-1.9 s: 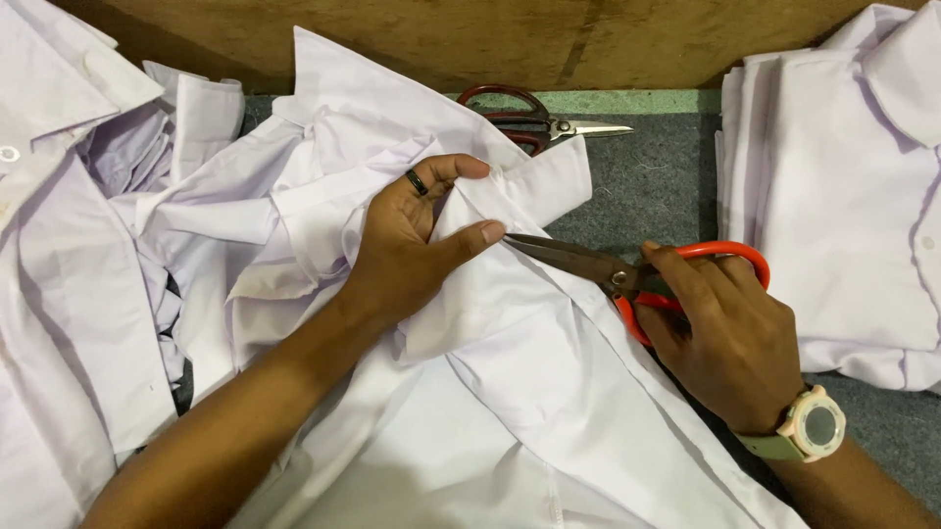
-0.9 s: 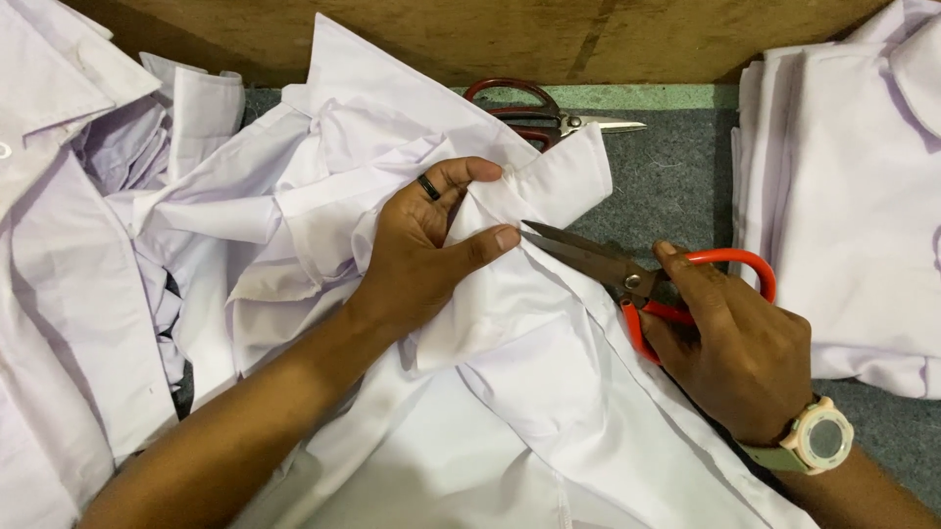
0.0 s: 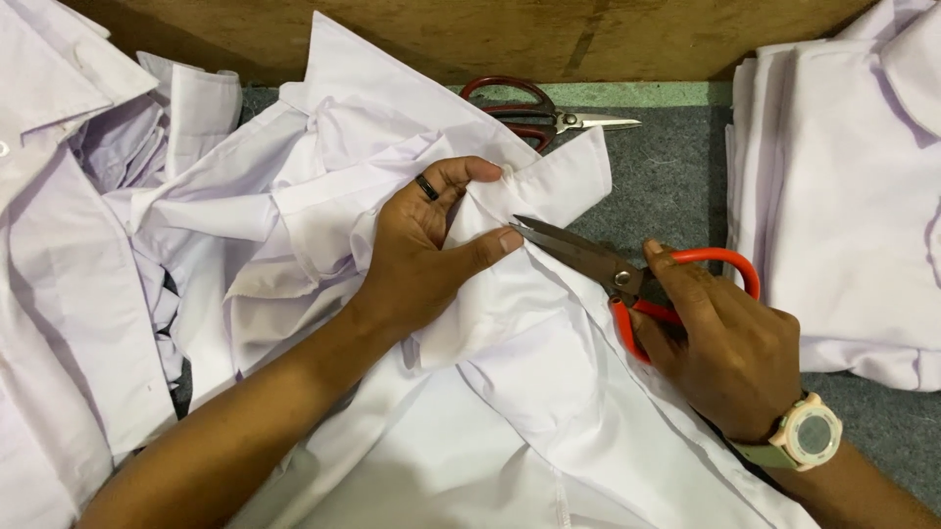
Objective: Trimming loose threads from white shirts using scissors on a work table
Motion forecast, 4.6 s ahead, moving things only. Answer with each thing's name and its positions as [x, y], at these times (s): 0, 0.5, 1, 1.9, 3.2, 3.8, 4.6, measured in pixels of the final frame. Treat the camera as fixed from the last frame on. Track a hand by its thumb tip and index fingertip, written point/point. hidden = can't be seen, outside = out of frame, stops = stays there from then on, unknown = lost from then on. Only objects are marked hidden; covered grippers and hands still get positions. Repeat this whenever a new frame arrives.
large scissors with orange-red handles: [625, 278] [622, 278] [630, 281] [650, 328] [590, 322] [593, 330] [586, 330]
crumpled white collared shirt: [473, 312] [473, 313] [472, 316] [475, 352] [447, 348] stops
left hand: [516, 235]/[493, 177] [516, 239]/[493, 177] [515, 232]/[492, 174] [482, 318]/[473, 318] [458, 284]/[468, 290] [471, 312]/[460, 264] [474, 314]/[447, 268]
right hand: [637, 294]/[654, 247] [642, 297]/[651, 250] [649, 305]/[656, 254] [630, 362]/[656, 297] [612, 355]/[610, 299] [619, 370]/[609, 305] [611, 362]/[603, 310]

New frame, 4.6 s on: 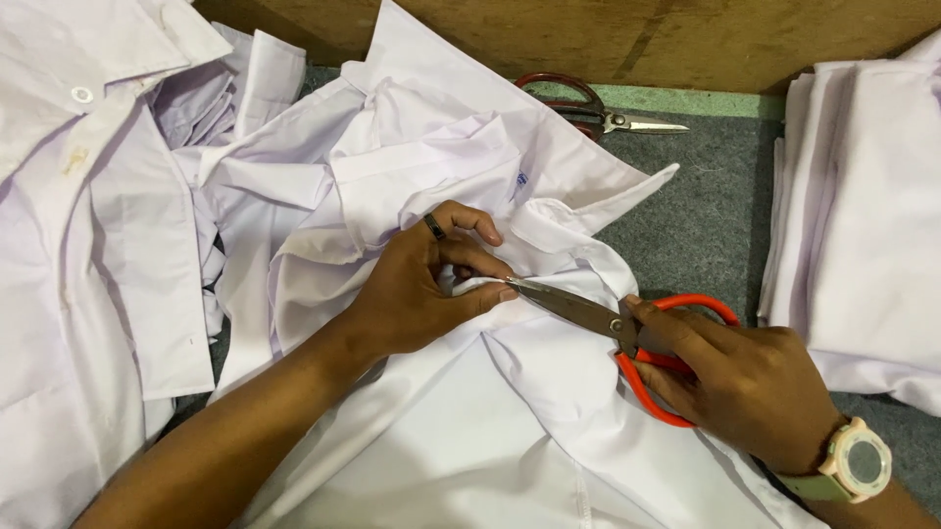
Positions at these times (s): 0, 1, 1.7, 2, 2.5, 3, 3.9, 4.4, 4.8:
large scissors with orange-red handles: [619, 325] [618, 329] [795, 242] [778, 238] [746, 267] [759, 303] [707, 362] [696, 445] [713, 455]
crumpled white collared shirt: [482, 329] [480, 331] [479, 328] [474, 324] [475, 326] [449, 291] [480, 365] [449, 304] [487, 428]
left hand: [512, 295]/[491, 247] [506, 291]/[486, 242] [503, 282]/[488, 240] [492, 264]/[485, 236] [457, 276]/[468, 237] [554, 404]/[538, 396] [531, 301]/[585, 238] [614, 454]/[667, 372] [541, 362]/[513, 350]
right hand: [642, 360]/[639, 305] [642, 360]/[640, 311] [789, 277]/[755, 234] [771, 269]/[734, 234] [671, 357]/[707, 266] [656, 428]/[712, 298] [632, 446]/[674, 347] outside/[663, 409] outside/[645, 406]

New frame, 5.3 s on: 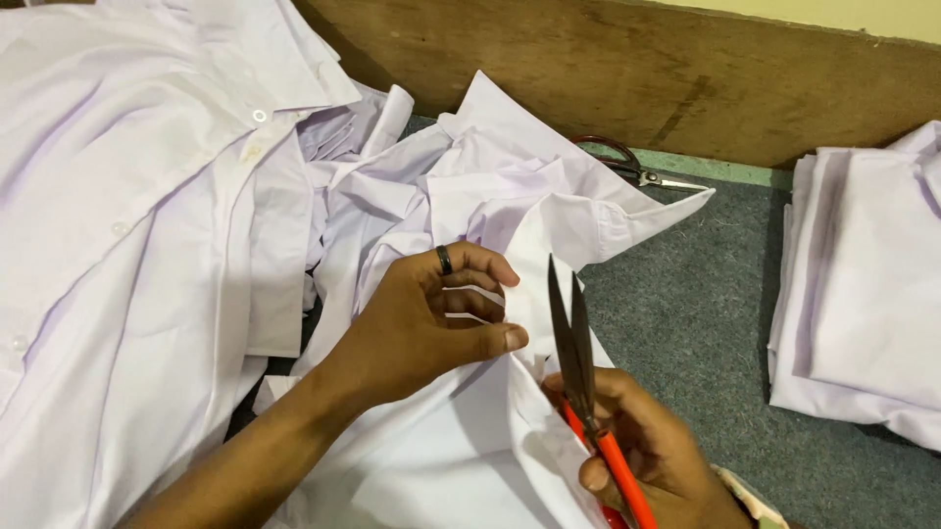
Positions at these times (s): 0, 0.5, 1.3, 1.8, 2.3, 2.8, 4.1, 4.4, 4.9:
large scissors with orange-red handles: [588, 414] [598, 428] [612, 429] [611, 430] [609, 425] [606, 431] [608, 424] [612, 415] [610, 406]
crumpled white collared shirt: [478, 375] [491, 279] [479, 278] [478, 280] [484, 288] stops
left hand: [520, 340]/[507, 293] [492, 354]/[491, 297] [494, 369]/[494, 310] [495, 358]/[493, 307] [496, 352]/[475, 274] [489, 348]/[471, 301] [493, 367]/[479, 319] stops
right hand: [593, 475]/[558, 381] [618, 491]/[601, 419] [620, 483]/[613, 407] [624, 476]/[621, 405] [624, 456]/[622, 396] [624, 464]/[619, 400] [629, 467]/[622, 403] [632, 447]/[621, 389] [632, 419]/[621, 377]

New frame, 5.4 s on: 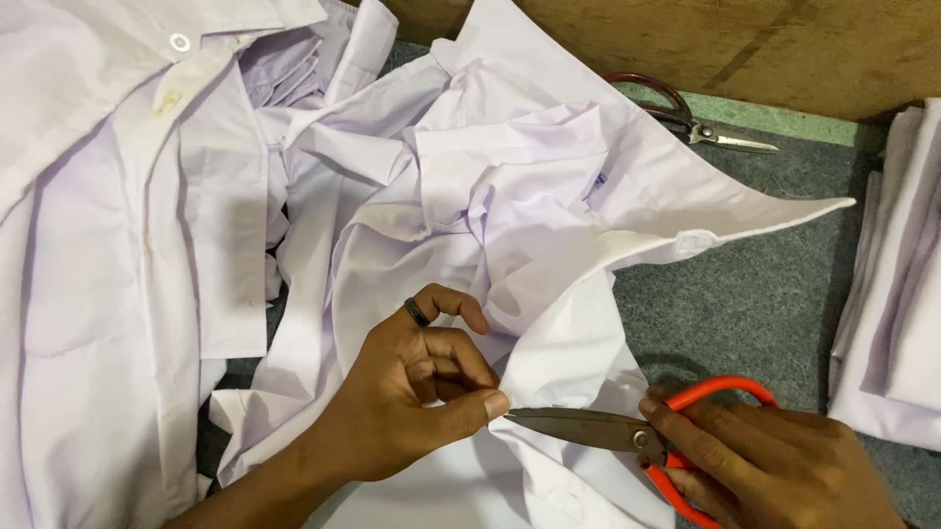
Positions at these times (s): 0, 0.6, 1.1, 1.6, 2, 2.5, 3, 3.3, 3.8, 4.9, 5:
large scissors with orange-red handles: [641, 438] [641, 449] [645, 450] [639, 453] [635, 455] [629, 459] [631, 463] [632, 468] [632, 468] [634, 478] [632, 480]
left hand: [503, 400]/[489, 375] [506, 445]/[539, 403] [508, 431]/[530, 413] [504, 429]/[528, 417] [494, 430]/[522, 417] [497, 439]/[511, 426] [502, 450]/[512, 434] [502, 449]/[512, 440] [502, 449]/[512, 438] [508, 476]/[519, 413] [513, 475]/[522, 405]
right hand: [663, 471]/[653, 414] [665, 499]/[647, 424] [675, 484]/[649, 417] [659, 501]/[642, 425] [649, 498]/[633, 422] [650, 501]/[630, 428] [651, 504]/[634, 433] [650, 511]/[628, 438] [652, 511]/[631, 441] outside/[634, 456] [671, 527]/[632, 462]

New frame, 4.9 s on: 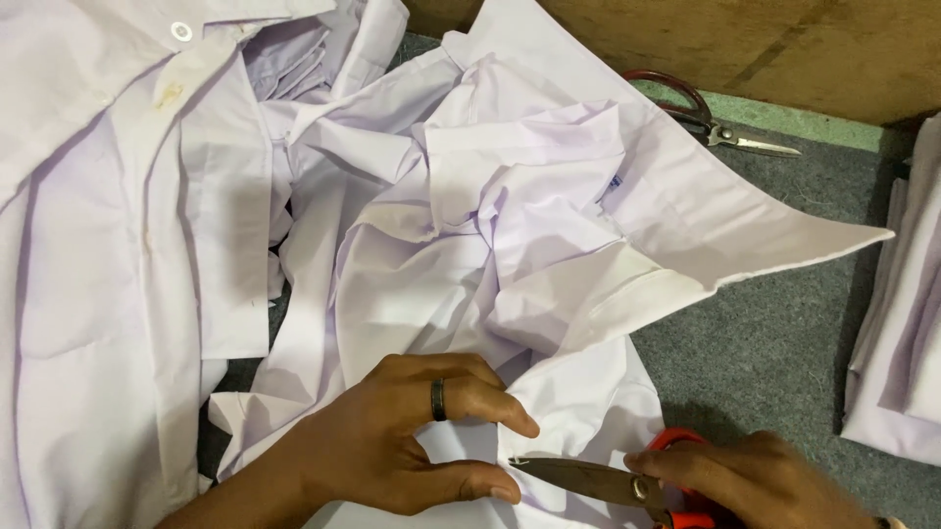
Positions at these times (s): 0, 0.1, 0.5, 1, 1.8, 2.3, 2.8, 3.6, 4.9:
large scissors with orange-red handles: [641, 489] [639, 490] [638, 495] [635, 512] [629, 525] [624, 523] [647, 504] [683, 468] [647, 485]
crumpled white collared shirt: [488, 303] [487, 304] [489, 303] [487, 310] [485, 314] [484, 315] [490, 324] [490, 320] [487, 316]
left hand: [517, 494]/[529, 428] [521, 492]/[532, 419] [521, 488]/[546, 411] [524, 496]/[528, 453] [520, 505]/[506, 462] [524, 517]/[516, 466] [521, 497]/[540, 440] [503, 449]/[505, 452] [509, 434]/[508, 431]
right hand: outside/[641, 465] outside/[639, 472] outside/[629, 480] outside/[628, 498] outside/[611, 528] outside/[608, 523] outside/[645, 488] outside/[666, 435] [686, 523]/[659, 450]

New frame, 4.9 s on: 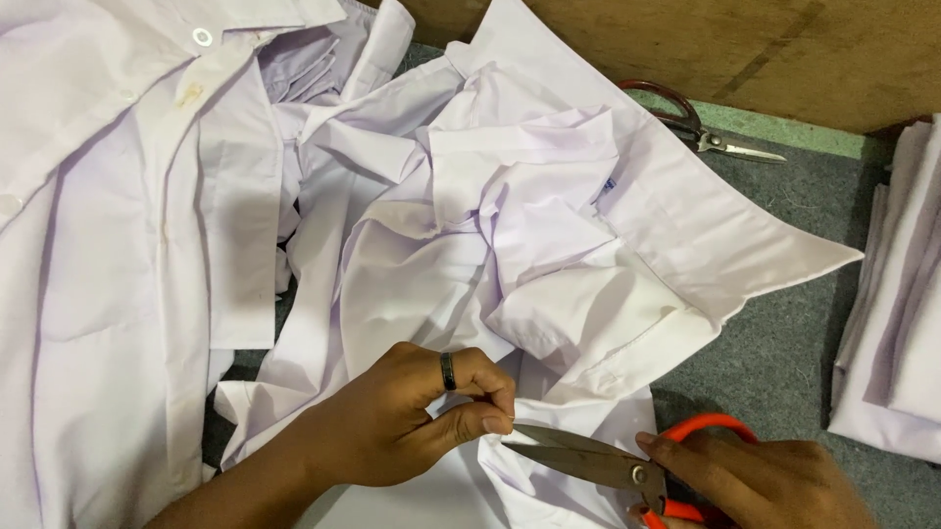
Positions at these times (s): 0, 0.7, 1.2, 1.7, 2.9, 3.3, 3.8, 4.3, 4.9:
large scissors with orange-red handles: [640, 475] [641, 482] [638, 476] [634, 476] [613, 462] [612, 460] [711, 429] [741, 382] [732, 415]
left hand: [505, 415]/[504, 413] [508, 419]/[507, 417] [492, 406]/[513, 409] [500, 419]/[506, 419] [512, 417]/[513, 421] [510, 416]/[513, 422] [394, 320]/[395, 318] outside [503, 491]/[502, 382]
right hand: [677, 512]/[651, 441] [682, 517]/[647, 449] [685, 517]/[649, 448] [681, 513]/[650, 444] [639, 490]/[631, 431] [637, 487]/[631, 431] [687, 470]/[712, 397] [699, 425]/[757, 365] [687, 462]/[748, 398]

